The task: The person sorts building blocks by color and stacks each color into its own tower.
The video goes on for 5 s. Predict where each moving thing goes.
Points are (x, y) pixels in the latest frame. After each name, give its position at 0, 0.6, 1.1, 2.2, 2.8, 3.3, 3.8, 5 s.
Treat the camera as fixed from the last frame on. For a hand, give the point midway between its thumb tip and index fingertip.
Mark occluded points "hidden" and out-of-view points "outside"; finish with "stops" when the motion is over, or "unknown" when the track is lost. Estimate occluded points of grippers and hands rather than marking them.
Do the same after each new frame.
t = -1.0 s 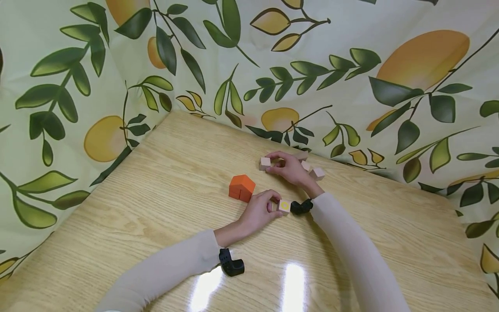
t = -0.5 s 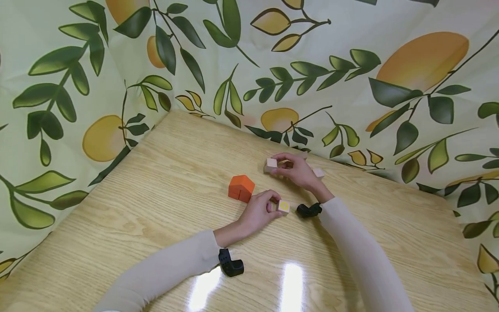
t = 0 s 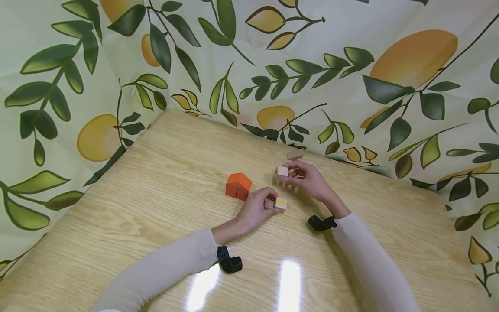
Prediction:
plain wooden cube: (281, 173) (299, 188) (298, 200) (293, 206) stops
right hand: (287, 174) (304, 191) (305, 203) (298, 209) (297, 209) (298, 209) (298, 209) (321, 174)

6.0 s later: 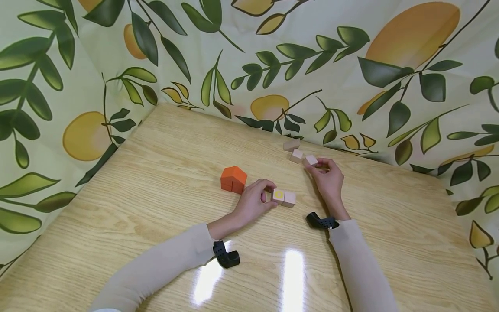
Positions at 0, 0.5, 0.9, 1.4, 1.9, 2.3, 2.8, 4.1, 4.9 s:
plain wooden cube: (310, 161) (309, 162) (307, 163) (308, 165) (298, 174) (291, 185) (283, 190) stops
right hand: (316, 163) (316, 165) (314, 164) (314, 166) (306, 176) (299, 187) (291, 193) (289, 193) (293, 188)

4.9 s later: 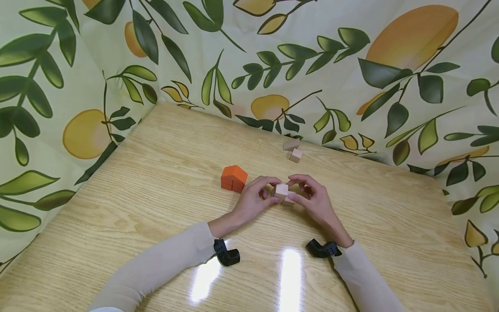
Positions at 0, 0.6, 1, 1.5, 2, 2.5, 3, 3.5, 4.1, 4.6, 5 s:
plain wooden cube: (296, 155) (296, 155) (296, 155) (298, 155) (297, 155) (297, 155) (297, 155) (297, 156) (298, 164) (301, 170) (302, 184)
right hand: (293, 187) (316, 162) (311, 154) (305, 155) (305, 155) (303, 155) (302, 155) (303, 156) (305, 164) (308, 171) (310, 186)

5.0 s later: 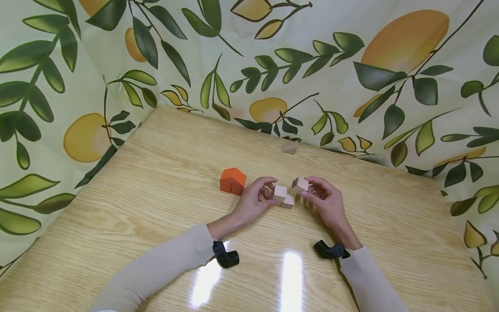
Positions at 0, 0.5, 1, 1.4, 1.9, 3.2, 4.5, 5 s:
plain wooden cube: (300, 185) (294, 194) stops
right hand: (308, 187) (302, 196) (299, 198) (300, 198) (299, 197) (308, 188) (303, 153) (298, 147)

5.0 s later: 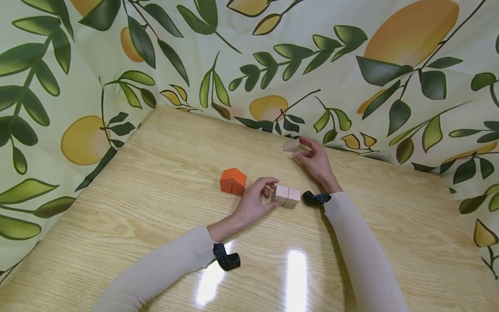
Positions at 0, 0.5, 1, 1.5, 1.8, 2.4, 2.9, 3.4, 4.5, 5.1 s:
wooden triangular block: (291, 145) (291, 146) (292, 148) (292, 148) (297, 149) (305, 153) (312, 159) (313, 165) (318, 174) (316, 176)
right hand: (300, 145) (300, 145) (297, 147) (298, 148) (304, 148) (315, 149) (321, 155) (321, 161) (323, 171) (319, 176)

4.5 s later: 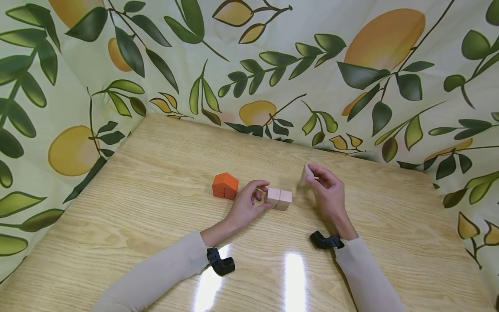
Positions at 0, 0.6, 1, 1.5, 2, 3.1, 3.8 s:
wooden triangular block: (306, 175) (304, 177) (293, 183) (287, 187) (285, 189) (278, 192) (278, 192)
right hand: (312, 172) (307, 177) (296, 186) (289, 190) (288, 190) (281, 191) (283, 191)

